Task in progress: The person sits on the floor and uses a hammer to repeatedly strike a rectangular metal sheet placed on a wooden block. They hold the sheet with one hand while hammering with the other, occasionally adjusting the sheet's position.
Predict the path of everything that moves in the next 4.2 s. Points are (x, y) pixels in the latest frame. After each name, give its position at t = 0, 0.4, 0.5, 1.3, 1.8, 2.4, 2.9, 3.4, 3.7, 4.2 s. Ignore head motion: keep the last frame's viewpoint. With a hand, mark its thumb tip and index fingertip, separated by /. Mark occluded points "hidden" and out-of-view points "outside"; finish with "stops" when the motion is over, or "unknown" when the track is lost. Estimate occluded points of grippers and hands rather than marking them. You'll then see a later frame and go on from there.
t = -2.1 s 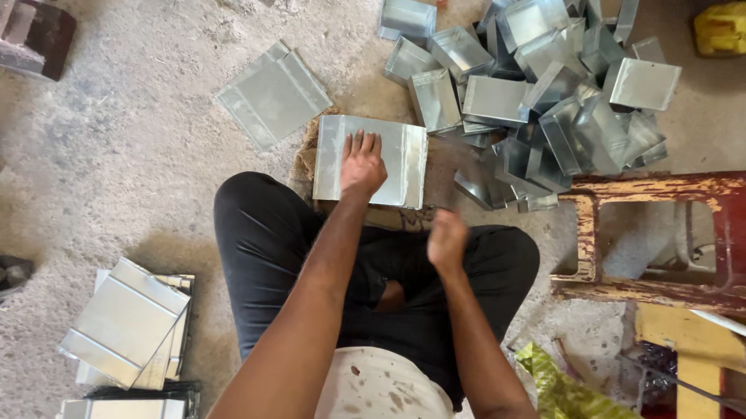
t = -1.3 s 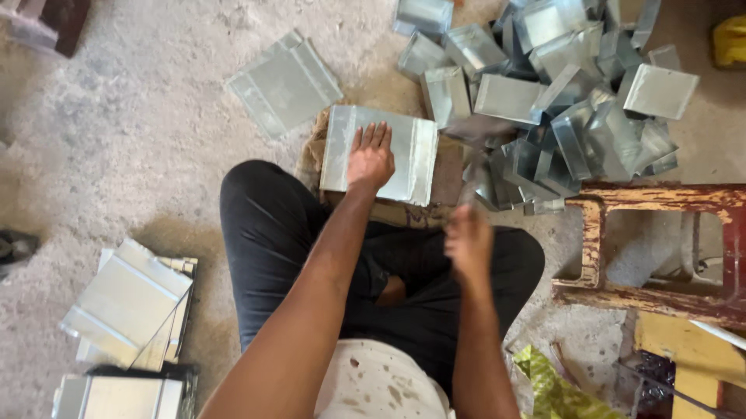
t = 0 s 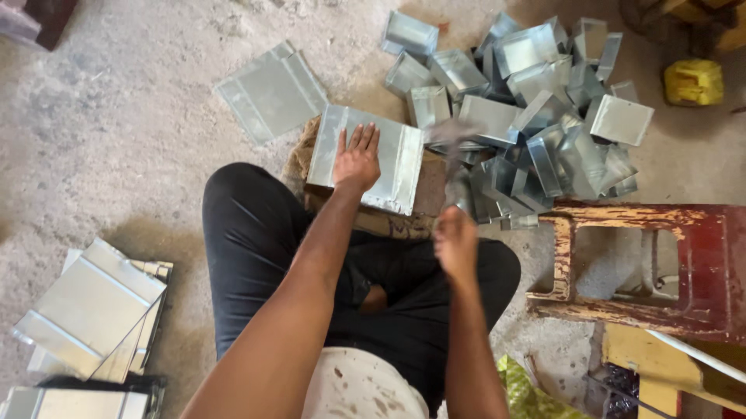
claw hammer: (452, 172) (512, 232) (432, 211) (440, 200) (446, 214) (408, 216) (420, 229) (399, 210) (410, 196) (407, 194)
right hand: (453, 211)/(442, 223) (477, 251)/(470, 241) (425, 237)/(428, 238) (438, 238)/(424, 243) (442, 236)/(422, 241) (417, 227)/(410, 244) (417, 248)/(409, 258) (408, 225)/(399, 241) (414, 210)/(406, 221) (415, 209)/(408, 231)

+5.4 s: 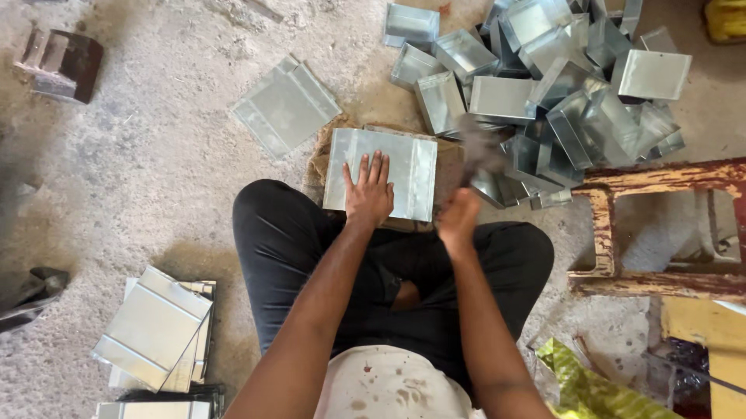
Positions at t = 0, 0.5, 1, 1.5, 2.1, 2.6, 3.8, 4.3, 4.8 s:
claw hammer: (470, 172) (430, 176) (448, 168) (455, 206) (450, 213) (444, 215) (491, 169) (571, 164) (621, 159)
flat ridged metal sheet: (380, 175) (378, 177) (378, 179) (380, 159) (330, 146) (378, 169) (371, 179) (373, 175) (375, 174)
left hand: (389, 186)/(383, 158) (389, 186)/(383, 159) (389, 189)/(383, 162) (392, 161)/(382, 132) (324, 129)/(297, 136) (367, 193)/(354, 199) (393, 169)/(387, 141) stops
right hand: (457, 190)/(446, 203) (436, 189)/(436, 209) (447, 191)/(439, 204) (456, 216)/(443, 233) (452, 220)/(439, 239) (447, 222)/(433, 239) (455, 187)/(458, 174) (532, 197)/(509, 180) (577, 193)/(543, 187)

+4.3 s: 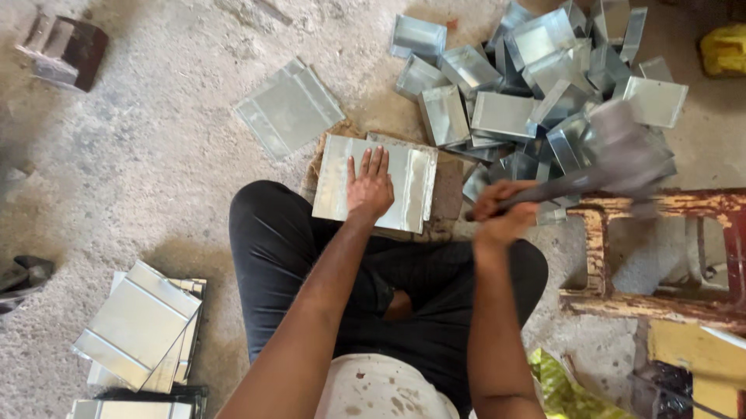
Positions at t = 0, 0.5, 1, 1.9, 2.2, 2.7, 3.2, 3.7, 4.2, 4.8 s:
claw hammer: (571, 184) (622, 182) (502, 150) (506, 201) (501, 159) (438, 189) (434, 207) (568, 268) (622, 241) (639, 231)
right hand: (531, 215)/(508, 197) (577, 215)/(542, 206) (504, 185)/(483, 203) (481, 222)/(459, 219) (504, 206)/(481, 221) (454, 214)/(438, 230) (442, 233)/(437, 241) (514, 274)/(498, 248) (553, 266)/(524, 244) (569, 261)/(534, 240)

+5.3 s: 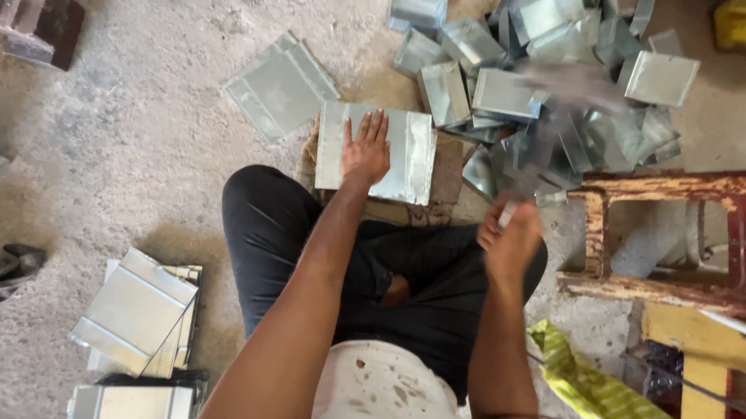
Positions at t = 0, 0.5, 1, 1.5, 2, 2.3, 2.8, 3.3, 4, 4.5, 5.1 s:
claw hammer: (542, 151) (446, 171) (423, 190) (486, 203) (589, 258) (452, 177) (424, 190) (541, 261) (435, 213) (535, 270) (533, 269)
right hand: (528, 209)/(501, 206) (449, 203)/(442, 217) (433, 216)/(433, 221) (445, 236)/(446, 233) (522, 267)/(499, 245) (454, 213)/(457, 220) (429, 221)/(431, 227) (491, 269)/(482, 249) (440, 242)/(439, 255) (493, 283)/(479, 267) (487, 286)/(470, 268)

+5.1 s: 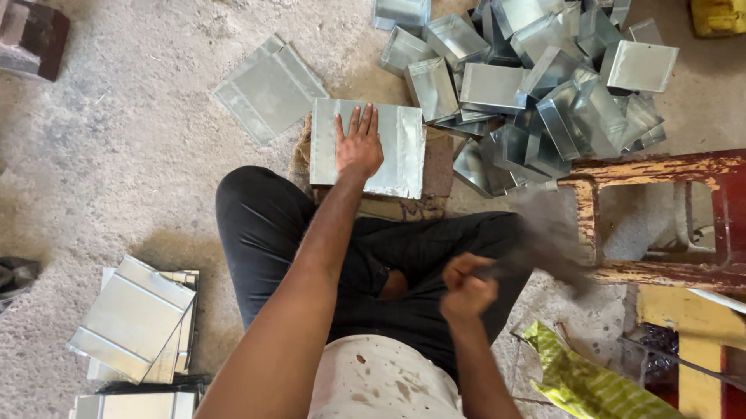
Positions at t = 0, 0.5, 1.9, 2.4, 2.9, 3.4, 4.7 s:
claw hammer: (525, 258) (488, 224) (447, 149) (422, 194) (431, 201) stops
flat ridged metal sheet: (366, 148) (367, 147) (359, 152) (354, 142) (359, 155) (363, 149) (254, 63)
left hand: (376, 135)/(374, 107) (376, 136)/(373, 107) (368, 147)/(368, 117) (362, 135)/(358, 110) (297, 137)/(287, 137) (305, 130)/(300, 133) (179, 128)/(162, 134)
right hand: (481, 278)/(464, 261) (474, 266)/(456, 270) (450, 186)/(447, 192) (419, 222)/(413, 231) (406, 223)/(413, 224) (407, 216)/(415, 218) (410, 213)/(423, 207)

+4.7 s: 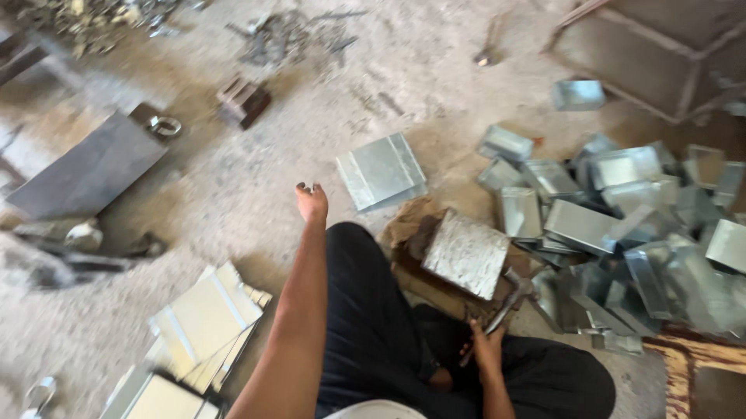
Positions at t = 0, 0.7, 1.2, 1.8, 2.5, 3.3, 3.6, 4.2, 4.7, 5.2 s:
claw hammer: (501, 314) (503, 280) (502, 301) (506, 306) (512, 306) (502, 306) (524, 298) (514, 303) outside outside
flat ridged metal sheet: (206, 317) (196, 283) (239, 283) (466, 157) (499, 224) (473, 209) (471, 204) stops
left hand: (316, 182)/(301, 183) (280, 290)/(251, 276) (258, 287)/(254, 283) (294, 176)/(291, 174) (411, 207)/(394, 190) (416, 208)/(413, 199) (415, 207)/(414, 197) (412, 211)/(412, 198) stops
right hand: (473, 318)/(486, 319) (478, 289)/(500, 280) (474, 310)/(488, 310) (473, 313)/(485, 316) (493, 316)/(493, 321) (490, 330)/(489, 350) (523, 328)/(507, 336) (512, 325)/(501, 338) (657, 413)/(628, 375) (726, 400)/(664, 349)

